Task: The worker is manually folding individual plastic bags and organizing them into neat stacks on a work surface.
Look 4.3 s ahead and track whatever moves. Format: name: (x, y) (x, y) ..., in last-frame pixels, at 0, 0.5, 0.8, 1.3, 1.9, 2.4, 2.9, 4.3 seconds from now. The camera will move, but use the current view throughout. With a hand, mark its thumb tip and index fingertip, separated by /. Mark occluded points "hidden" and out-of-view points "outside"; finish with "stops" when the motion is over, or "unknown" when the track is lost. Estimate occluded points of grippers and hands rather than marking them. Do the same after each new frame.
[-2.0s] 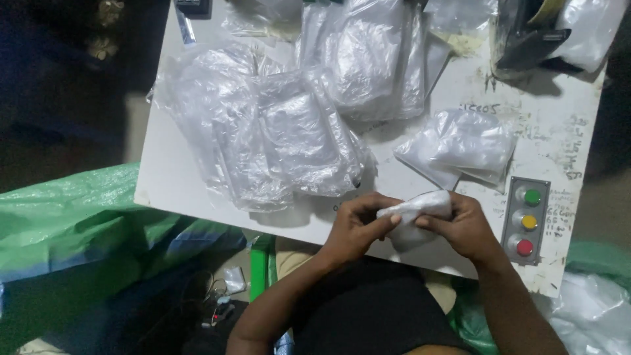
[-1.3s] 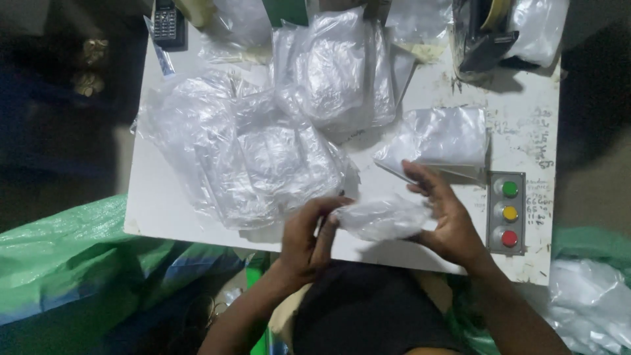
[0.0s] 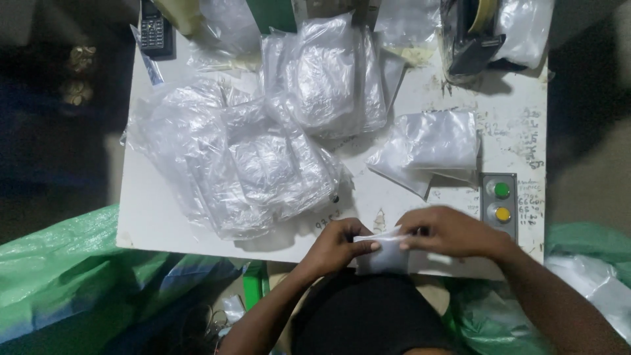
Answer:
folded clear plastic bag: (383, 254) (359, 223) (359, 218) (368, 209) (446, 176) (439, 139) stops
folded clear plastic bag: hidden hidden hidden hidden (268, 165) (308, 191) (379, 242) (407, 266)
left hand: (378, 246)/(373, 241) (355, 237)/(353, 230) (353, 233)/(351, 228) (376, 226)/(372, 224) (277, 219)/(282, 196) (313, 233)/(317, 221) (359, 209)/(353, 190) (391, 240)/(388, 235)
right hand: (402, 243)/(402, 242) (491, 22)/(487, 28) (499, 30)/(505, 28) (405, 195)/(410, 202) (451, 199)/(460, 168) (394, 236)/(419, 177) (397, 242)/(402, 236) (399, 234)/(407, 232)

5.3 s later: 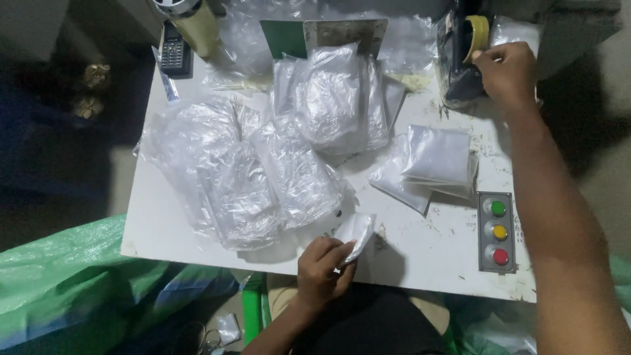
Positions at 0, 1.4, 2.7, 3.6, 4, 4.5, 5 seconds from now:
folded clear plastic bag: (357, 235) (436, 146) (418, 134) stops
folded clear plastic bag: hidden (303, 176) (384, 269) (356, 235) (346, 223) (374, 228) (452, 167)
left hand: (352, 258)/(349, 243) (290, 208)/(297, 194) (376, 246)/(368, 233) (347, 244)/(345, 241) (341, 234)/(338, 233) (366, 233)/(366, 234) (294, 208)/(294, 189)
right hand: (476, 52)/(480, 58) (417, 198)/(431, 156) (384, 248)/(383, 236) (481, 48)/(471, 66) (485, 97)/(492, 94) (372, 225)/(384, 218) (446, 180)/(465, 151)

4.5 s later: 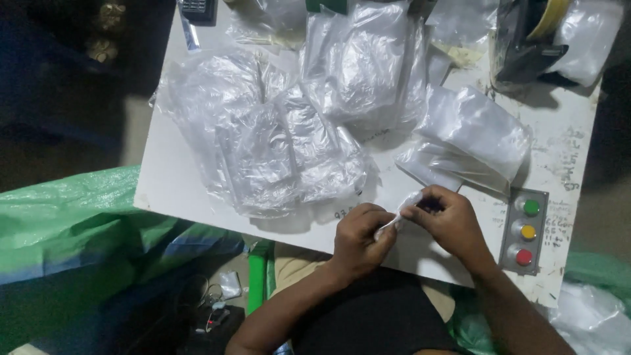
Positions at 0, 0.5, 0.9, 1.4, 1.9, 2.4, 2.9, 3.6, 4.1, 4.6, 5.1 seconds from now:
folded clear plastic bag: (399, 214) (506, 161) (524, 102) stops
folded clear plastic bag: hidden (328, 142) (342, 158) (406, 229) (411, 246) (415, 264) (400, 251) (384, 220) (386, 208) (415, 225) (559, 112)
left hand: (396, 220)/(395, 220) (319, 183)/(322, 162) (353, 196)/(353, 189) (388, 189)/(386, 173) (404, 215)/(401, 216) (408, 232)/(402, 231) (408, 241)/(397, 238) (377, 237)/(377, 226) (382, 228)/(379, 215) (422, 218)/(420, 217) (442, 199)/(424, 189)
right hand: (400, 211)/(413, 205) (499, 175)/(529, 144) (428, 205)/(453, 170) (419, 233)/(440, 212) (415, 217)/(413, 216) (417, 235)/(425, 233) (428, 257)/(423, 249) (547, 31)/(551, 35) (555, 98)/(554, 93) (426, 209)/(431, 227) (558, 125)/(566, 129)

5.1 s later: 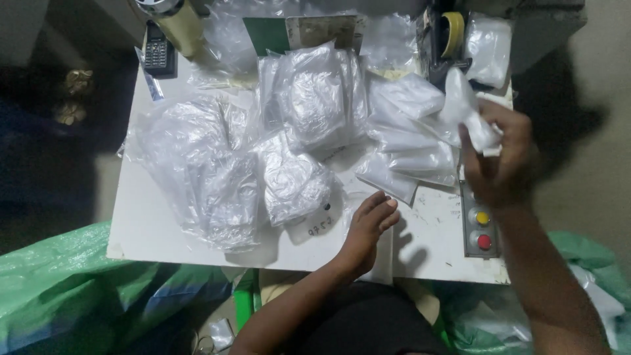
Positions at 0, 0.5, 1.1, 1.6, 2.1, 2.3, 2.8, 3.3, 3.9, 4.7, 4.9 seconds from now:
stack of folded plastic bags: (409, 143) (404, 129) (409, 119) (550, 179) (591, 298) (565, 291) stops
folded clear plastic bag: (375, 245) (375, 245) (375, 245) (375, 245) (375, 245) (375, 245) (373, 230) (376, 242) (370, 251) (359, 196) (359, 189)
left hand: (392, 199)/(382, 195) (391, 159)/(380, 161) (409, 207)/(400, 185) unknown
right hand: (466, 121)/(474, 123) (401, 193)/(403, 111) (413, 144)/(399, 119) (519, 203)/(603, 203) (567, 326)/(573, 337) (576, 349)/(581, 348) (386, 247)/(381, 237) (381, 217)/(377, 214) (387, 231)/(383, 229) (456, 83)/(454, 83) (417, 138)/(416, 142)

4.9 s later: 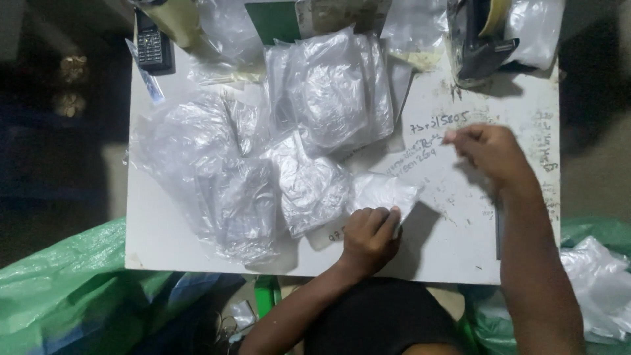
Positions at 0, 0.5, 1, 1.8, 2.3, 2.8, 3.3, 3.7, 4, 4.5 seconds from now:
folded clear plastic bag: (385, 195) (397, 228) (427, 177) (428, 188) stops
folded clear plastic bag: (312, 187) (312, 187) (334, 191) (395, 248) (394, 260) (372, 229) (367, 216) (383, 210) (402, 234) (447, 167)
left hand: (393, 218)/(397, 211) (387, 224)/(388, 214) (327, 213)/(327, 208) (391, 226)/(389, 223) (388, 235)/(381, 232) (367, 238)/(362, 241) (366, 229)/(362, 228) (396, 226)/(394, 223) (393, 233)/(393, 234) (299, 228)/(301, 219)
right hand: (450, 136)/(448, 140) (402, 231)/(399, 209) (424, 202)/(433, 184) (400, 232)/(392, 220) (394, 238)/(400, 238) (534, 36)/(521, 41) (497, 70)/(496, 66) (412, 203)/(415, 214) (401, 248)/(404, 193) (432, 205)/(443, 184)

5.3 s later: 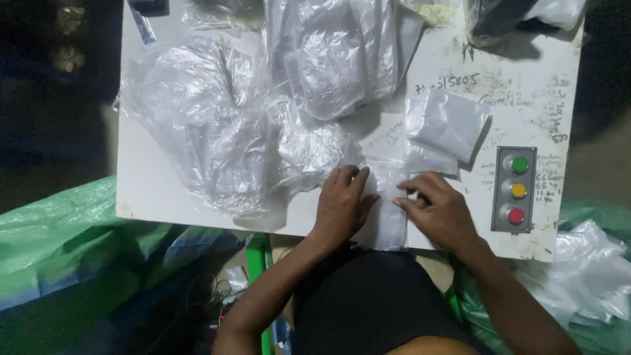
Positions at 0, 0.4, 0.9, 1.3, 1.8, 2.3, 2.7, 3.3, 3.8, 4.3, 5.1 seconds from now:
folded clear plastic bag: (383, 207) (385, 228) (383, 224) (353, 194) (351, 183) (381, 184) (447, 147) (471, 133) stops
folded clear plastic bag: (314, 150) (314, 150) (314, 150) (314, 150) (314, 150) (314, 150) (314, 150) (316, 143) (376, 209) (374, 216) (374, 230)
left hand: (372, 194)/(369, 172) (376, 204)/(368, 187) (372, 215)/(368, 209) (349, 202)/(344, 197) (348, 196)/(343, 192) (382, 196)/(378, 193) (316, 188)/(320, 162) (314, 174)/(315, 168) (357, 178)/(363, 176) (364, 187)/(365, 188) (369, 210)/(363, 206)
right hand: (395, 202)/(398, 184) (390, 195)/(387, 189) (419, 200)/(412, 194) outside (505, 48)/(507, 47) (382, 185)/(393, 195) (444, 165)/(456, 154) (398, 194)/(400, 179) (385, 223)/(389, 218) (378, 192)/(377, 187) (376, 209)/(386, 205)

